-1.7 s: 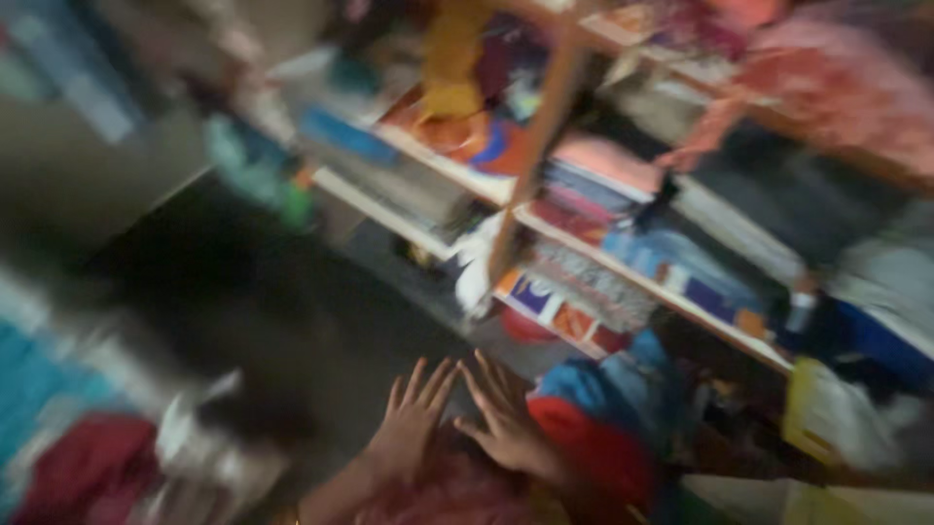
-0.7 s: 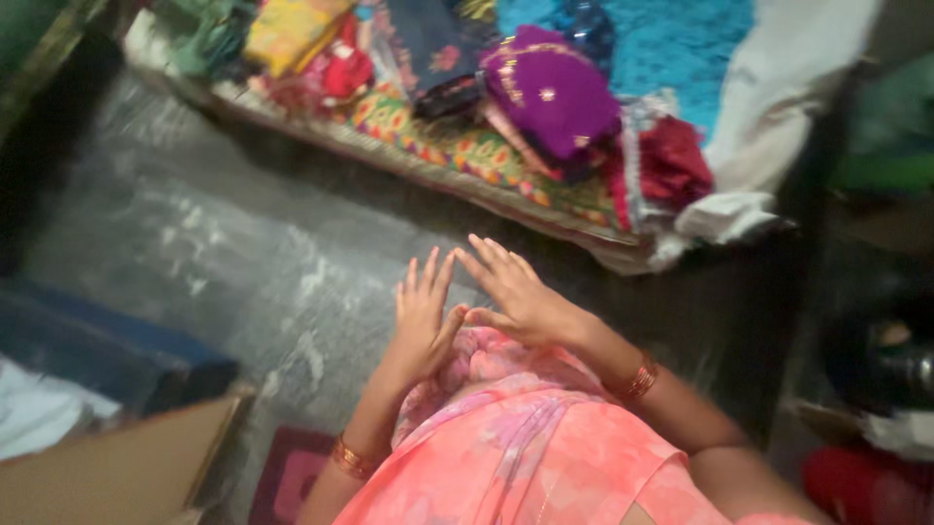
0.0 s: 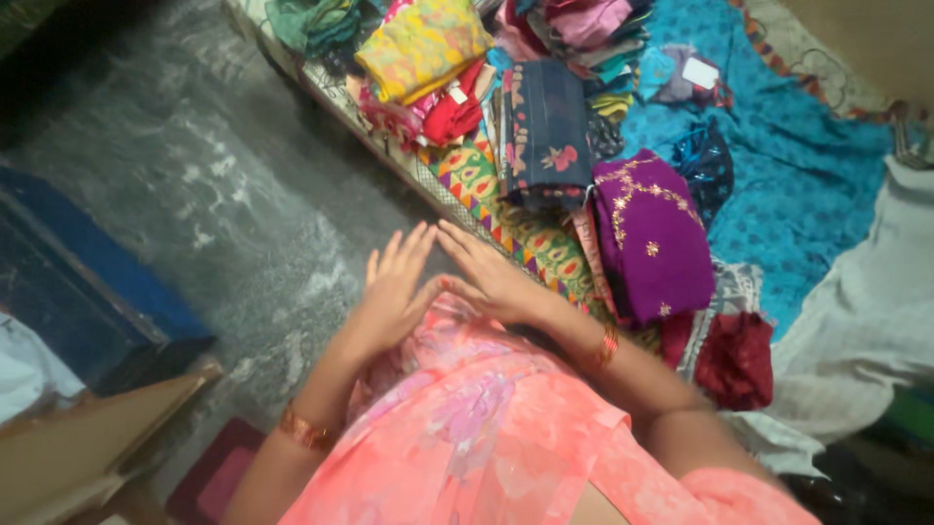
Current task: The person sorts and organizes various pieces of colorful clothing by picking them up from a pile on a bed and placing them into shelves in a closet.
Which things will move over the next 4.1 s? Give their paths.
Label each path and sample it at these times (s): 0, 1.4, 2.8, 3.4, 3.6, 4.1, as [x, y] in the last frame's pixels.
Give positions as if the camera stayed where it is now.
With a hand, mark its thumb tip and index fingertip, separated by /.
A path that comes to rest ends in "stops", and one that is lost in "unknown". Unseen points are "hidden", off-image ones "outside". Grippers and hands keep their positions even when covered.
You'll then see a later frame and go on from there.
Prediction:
left hand: [445, 282]/[430, 228] outside [539, 129]/[521, 129] [540, 150]/[529, 151] [545, 133]/[541, 137] [517, 102]/[518, 117]
right hand: [442, 285]/[436, 229] [537, 119]/[556, 108] [572, 154]/[593, 167] [548, 153]/[587, 145] [591, 138]/[596, 151] [570, 160]/[553, 156]

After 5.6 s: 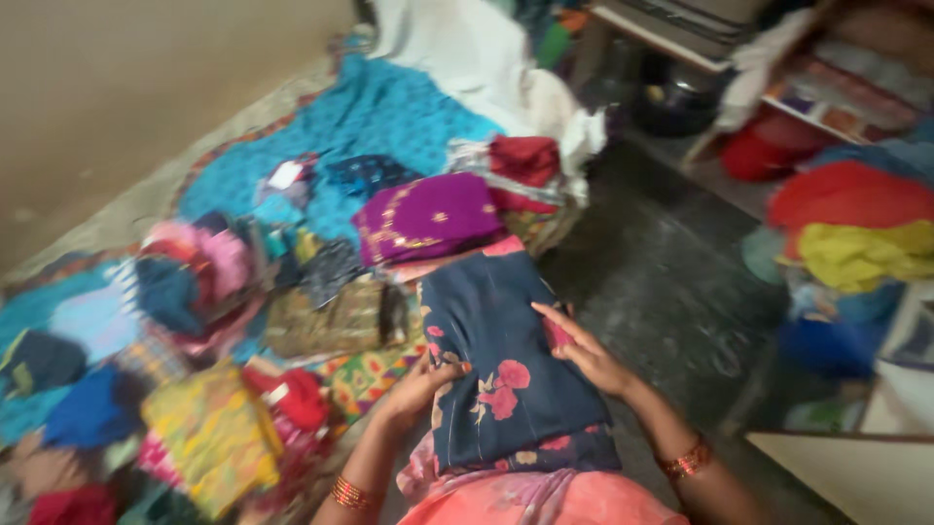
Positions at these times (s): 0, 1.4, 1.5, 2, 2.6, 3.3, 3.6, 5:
folded navy floral saree stack: [505, 359] [768, 179] [771, 176] outside outside outside outside hidden
left hand: [463, 367]/[462, 360] [714, 161]/[714, 170] [724, 145]/[722, 164] outside outside outside outside [819, 21]/[791, 10]
right hand: [562, 354]/[539, 307] [864, 161]/[831, 159] [864, 150]/[832, 154] outside outside outside outside outside

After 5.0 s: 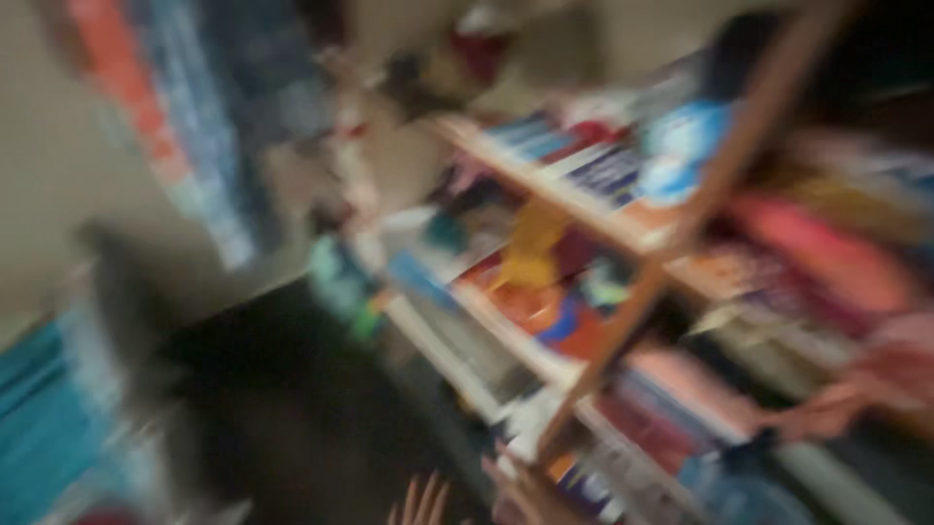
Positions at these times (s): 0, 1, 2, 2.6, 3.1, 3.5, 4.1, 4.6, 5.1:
left hand: [468, 509]/[445, 468] outside outside outside outside outside outside outside outside
right hand: [481, 501]/[473, 445] outside outside outside outside outside outside outside outside

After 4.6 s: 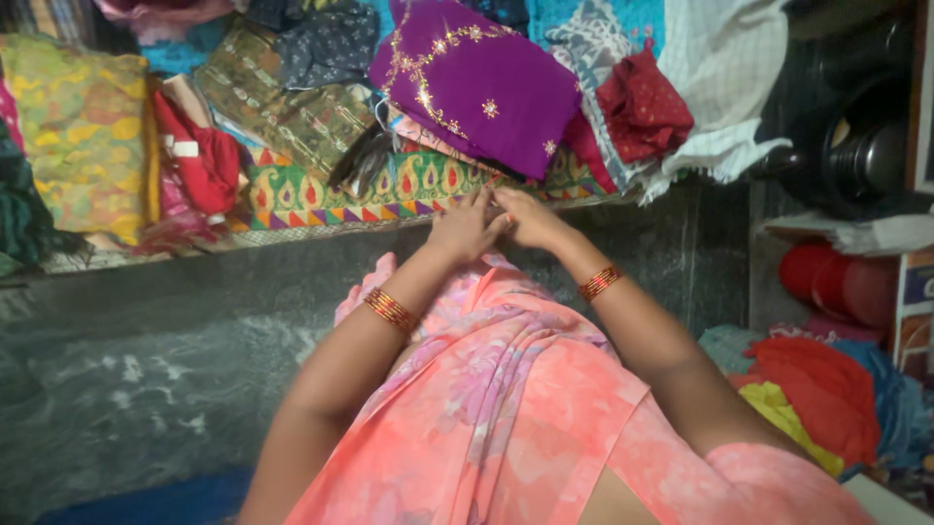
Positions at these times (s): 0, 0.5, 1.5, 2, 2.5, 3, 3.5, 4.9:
folded purple gold-embroidered saree stack: [476, 88] [476, 88] [473, 79] [476, 77] [465, 57] [465, 35] [469, 37] [475, 47]
left hand: [509, 221]/[486, 186] [501, 186]/[488, 184] [451, 112]/[425, 124] [451, 114]/[442, 118] [461, 67]/[455, 85] [481, 25]/[473, 33] [476, 70]/[461, 68] [472, 60]/[448, 72]
right hand: [496, 221]/[490, 194] [505, 204]/[495, 181] [548, 141]/[546, 123] [517, 149]/[516, 106] [498, 131]/[509, 85] [528, 77]/[504, 19] [517, 93]/[499, 34] [502, 108]/[494, 44]

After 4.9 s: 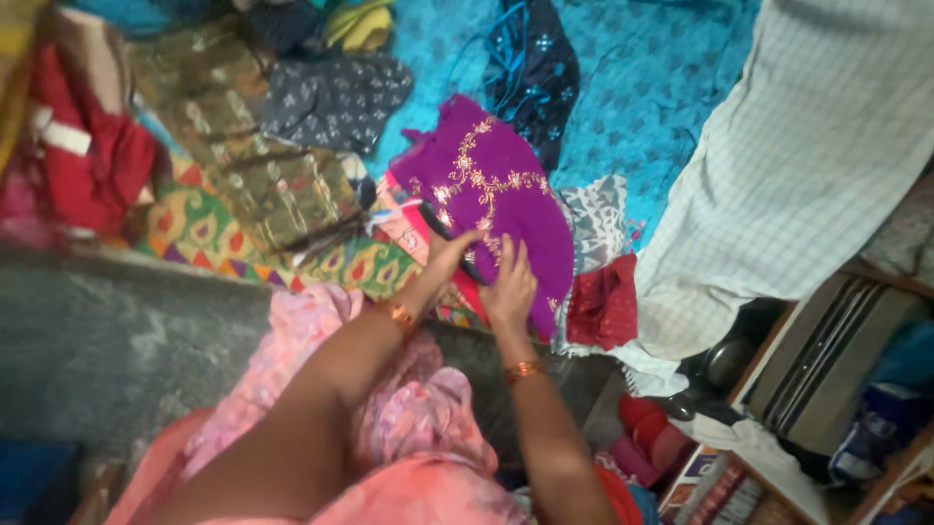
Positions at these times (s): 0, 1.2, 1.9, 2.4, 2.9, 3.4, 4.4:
folded purple gold-embroidered saree stack: [489, 204] outside outside outside outside outside outside
left hand: [481, 232]/[450, 209] [688, 469]/[686, 498] outside outside outside outside outside
right hand: [487, 284]/[510, 234] outside outside outside outside outside outside

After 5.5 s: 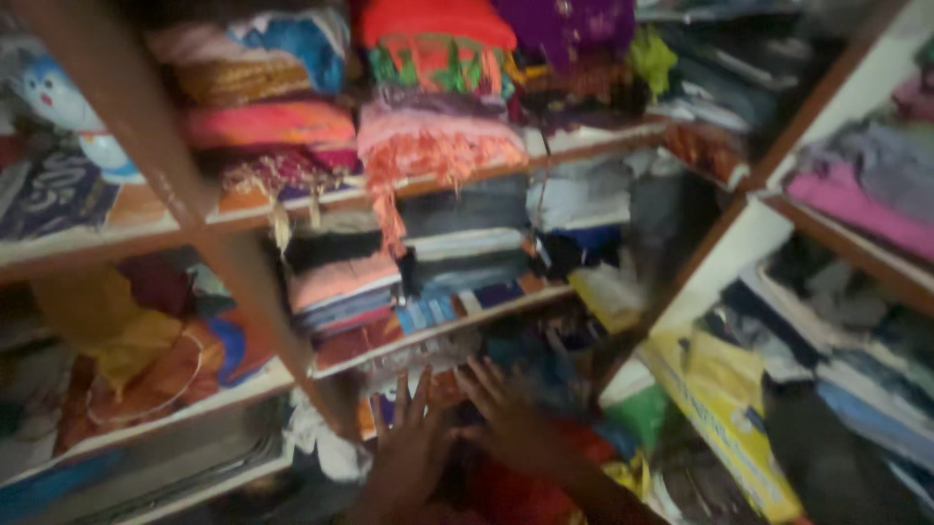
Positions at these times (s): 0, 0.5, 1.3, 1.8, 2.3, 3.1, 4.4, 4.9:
left hand: [454, 431]/[444, 383] outside outside outside unknown
right hand: [458, 434]/[463, 372] outside outside outside unknown

